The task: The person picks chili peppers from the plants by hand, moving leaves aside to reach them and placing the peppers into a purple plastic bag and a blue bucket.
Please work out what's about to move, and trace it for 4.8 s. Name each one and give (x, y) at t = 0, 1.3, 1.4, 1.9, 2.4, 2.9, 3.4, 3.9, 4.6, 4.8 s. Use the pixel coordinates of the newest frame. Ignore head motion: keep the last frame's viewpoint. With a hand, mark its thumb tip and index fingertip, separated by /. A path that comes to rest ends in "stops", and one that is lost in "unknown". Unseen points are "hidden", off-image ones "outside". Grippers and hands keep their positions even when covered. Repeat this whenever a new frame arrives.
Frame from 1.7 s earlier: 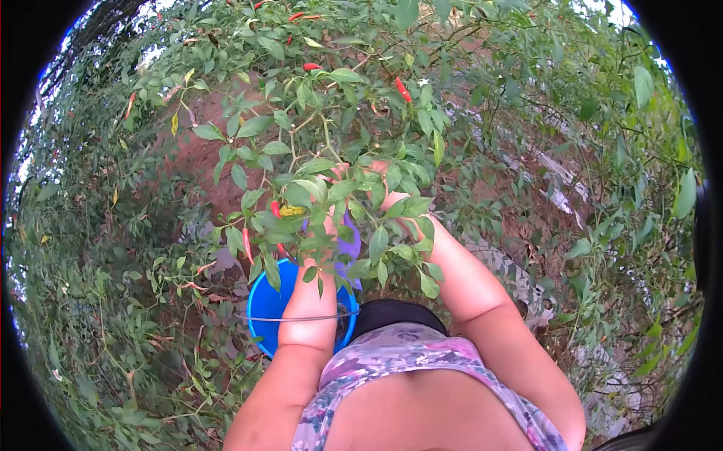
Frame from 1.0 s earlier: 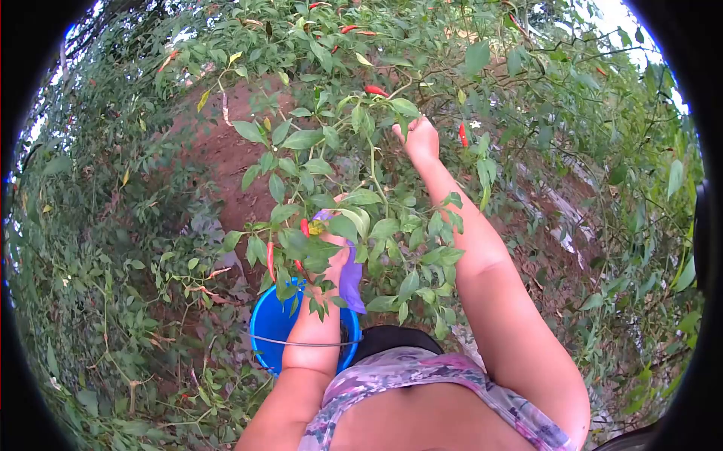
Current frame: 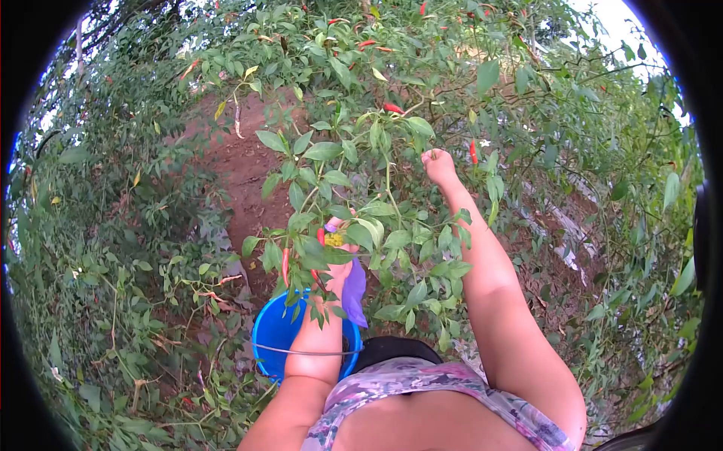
blue bucket: (303, 338) (310, 344) (310, 344) (311, 354) (303, 364) (300, 373) (308, 374) (295, 364) (293, 368) (291, 375)
purple plastic bag: (354, 284) (378, 294) (390, 301) (410, 332) (386, 327) (352, 318) (335, 296) (370, 332) (338, 325) (305, 318)
left hand: (347, 224)/(354, 218) (458, 321)/(465, 328) (467, 351)/(469, 359) (456, 377)/(463, 381) (376, 266)/(375, 268) (327, 246)/(349, 242) (416, 285)/(421, 281) (354, 266)/(367, 265) (277, 271)/(283, 269) (232, 290)/(238, 284)
right hand: (422, 155)/(422, 158) (470, 248)/(467, 250) (458, 255)/(454, 253) (351, 304)/(343, 293) (319, 208)/(314, 207) (389, 229)/(371, 237) (442, 253)/(431, 256) (385, 238)/(371, 241) (223, 285)/(218, 271) (213, 289)/(210, 280)

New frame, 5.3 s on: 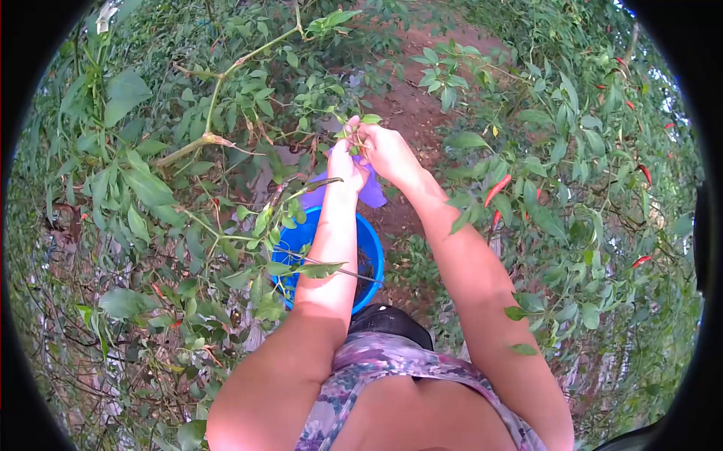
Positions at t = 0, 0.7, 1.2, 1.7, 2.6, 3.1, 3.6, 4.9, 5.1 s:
blue bucket: (328, 262) (324, 235) (316, 234) (315, 242) (313, 239) (309, 245) stops
purple plastic bag: (364, 187) (324, 171) (320, 174) (350, 189) (322, 179) (323, 182) (332, 184) (319, 174) (319, 173)
left hand: (348, 132)/(357, 122) (358, 125)/(360, 118) (350, 126)/(356, 123) (356, 134)/(358, 129) (358, 136)/(358, 132) (357, 146)/(356, 141) (352, 145)/(353, 141) (272, 111)/(275, 102) (280, 114)/(279, 109)
right hand: (369, 140)/(361, 138) (402, 140)/(394, 139) (365, 146)/(361, 135) (371, 138)/(366, 132) (363, 135)/(365, 135) (359, 138)/(359, 141) (362, 134)/(356, 133) (281, 105)/(284, 108) (290, 109)/(292, 108)

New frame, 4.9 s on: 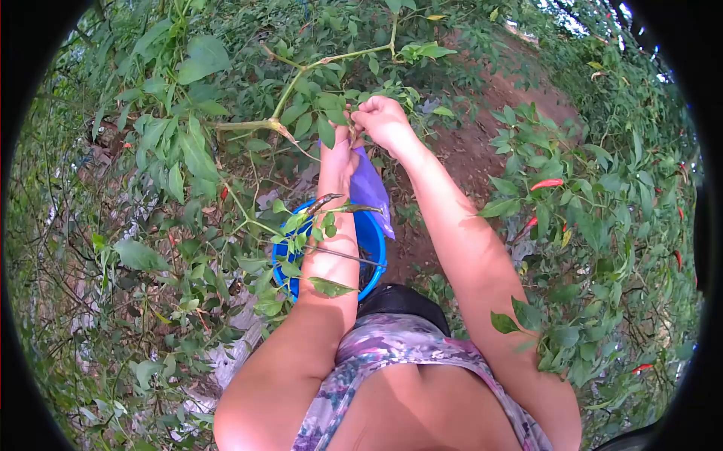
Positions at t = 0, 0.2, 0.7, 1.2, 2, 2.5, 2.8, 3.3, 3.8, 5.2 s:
blue bucket: (329, 253) (331, 255) (331, 259) (330, 258) (334, 259) (343, 262) (343, 261) (370, 262) (383, 255) (399, 273)
purple plastic bag: (368, 192) (369, 191) (377, 205) (374, 205) (380, 211) (387, 216) (367, 204) (418, 226) (432, 211) (458, 261)
left hand: (344, 115)/(349, 107) (350, 121)/(351, 115) (361, 136)/(367, 138) (363, 141)/(365, 135) (365, 150)/(369, 149) (377, 158)/(382, 164) (361, 151)/(367, 149) (414, 151)/(420, 160) (439, 139)/(441, 156) (500, 184)/(492, 198)
right hand: (354, 113)/(356, 117) (361, 119)/(364, 119) (376, 134)/(376, 133) (375, 144)/(381, 138) (385, 159)/(388, 156) (395, 170)/(392, 169) (405, 174)/(408, 172) (338, 224)/(334, 212) (508, 358)/(508, 348) (686, 260)/(679, 268)

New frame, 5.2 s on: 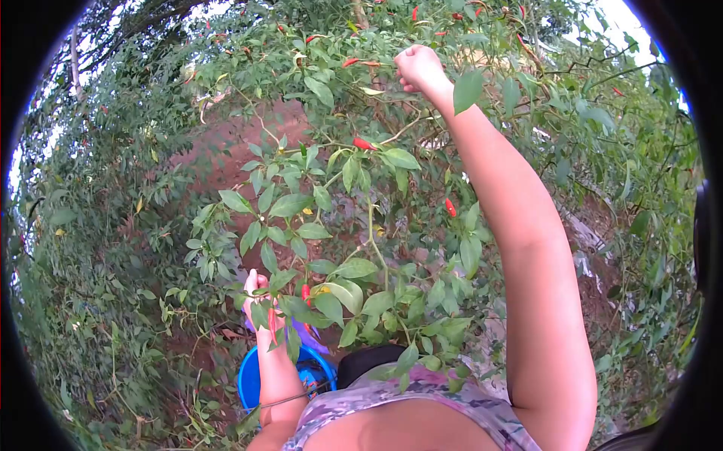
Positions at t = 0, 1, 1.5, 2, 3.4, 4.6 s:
blue bucket: (286, 388) (288, 386) (289, 384) (286, 386) (272, 391) (270, 394)
purple plastic bag: (299, 335) (305, 344) (310, 345) (305, 343) (286, 339) (280, 345)
left hand: (249, 272)/(258, 285) (252, 279)/(260, 290) (255, 279)/(262, 290) (252, 283)/(259, 294) (241, 300)/(247, 304) (230, 305)/(241, 315)
right hand: (393, 57)/(398, 71) (434, 119)/(433, 112) (437, 133)/(437, 129) (443, 133)/(442, 134) (335, 57)/(333, 57) (334, 21)/(330, 6)

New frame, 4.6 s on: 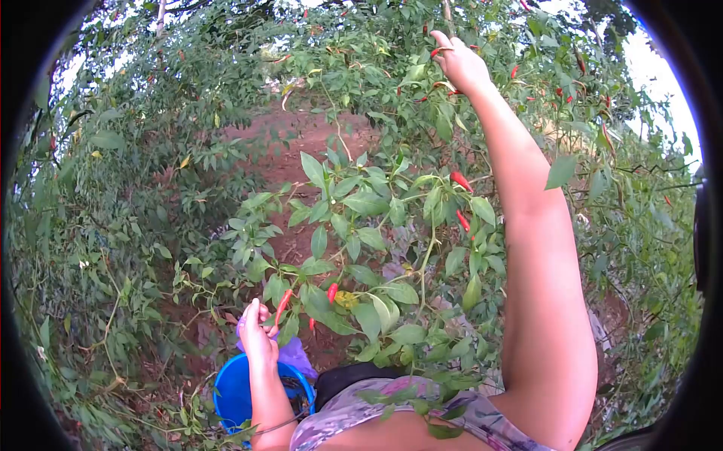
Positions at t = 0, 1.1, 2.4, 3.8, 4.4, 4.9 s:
purple plastic bag: (290, 354) (293, 356) (295, 361) (302, 357) stops
left hand: (252, 299)/(260, 313) (257, 301)/(263, 313) (259, 305)/(265, 316) (270, 302)/(278, 305) (280, 306)/(286, 305) (275, 298)/(279, 305)
right hand: (441, 58)/(441, 41) (409, 65)/(407, 76) (404, 88)/(410, 95) (424, 84)/(427, 91) (405, 42)/(406, 53) (405, 104)/(408, 87)

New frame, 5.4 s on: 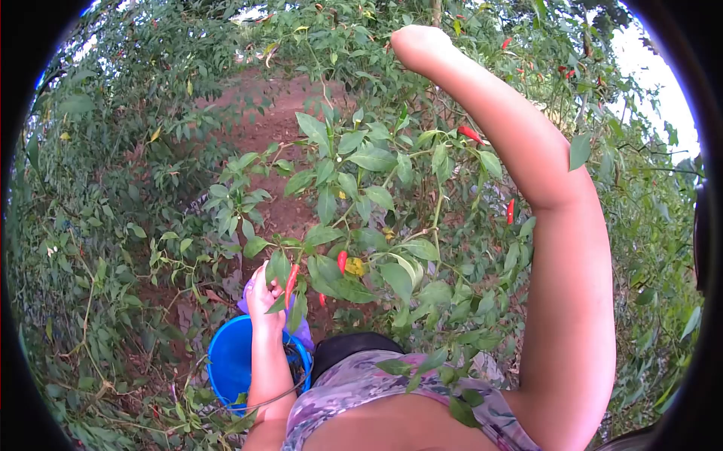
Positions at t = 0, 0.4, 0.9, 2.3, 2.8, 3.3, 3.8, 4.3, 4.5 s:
blue bucket: (259, 364) (260, 365) (259, 364) (276, 354) (276, 363) (264, 383) (272, 403) (292, 450) outside
purple plastic bag: (296, 327) (298, 323) (257, 300) (323, 319) (339, 324) (368, 328) (357, 360) (338, 391) (332, 413)
left hand: (265, 264)/(271, 269) (270, 266)/(277, 265) (278, 261)/(282, 269) (321, 263)/(338, 261) (315, 260)/(333, 260) (373, 324)/(366, 334) (380, 345)/(378, 348) (329, 378)/(332, 378) (323, 400)/(324, 403)
right hand: (411, 55)/(407, 53) (434, 46)/(434, 42) (484, 43)/(488, 42) (443, 292)/(433, 293) (354, 303)/(356, 294) (375, 284)/(372, 288) (279, 349)/(265, 340) (293, 411)/(291, 414) (287, 436)/(285, 438)

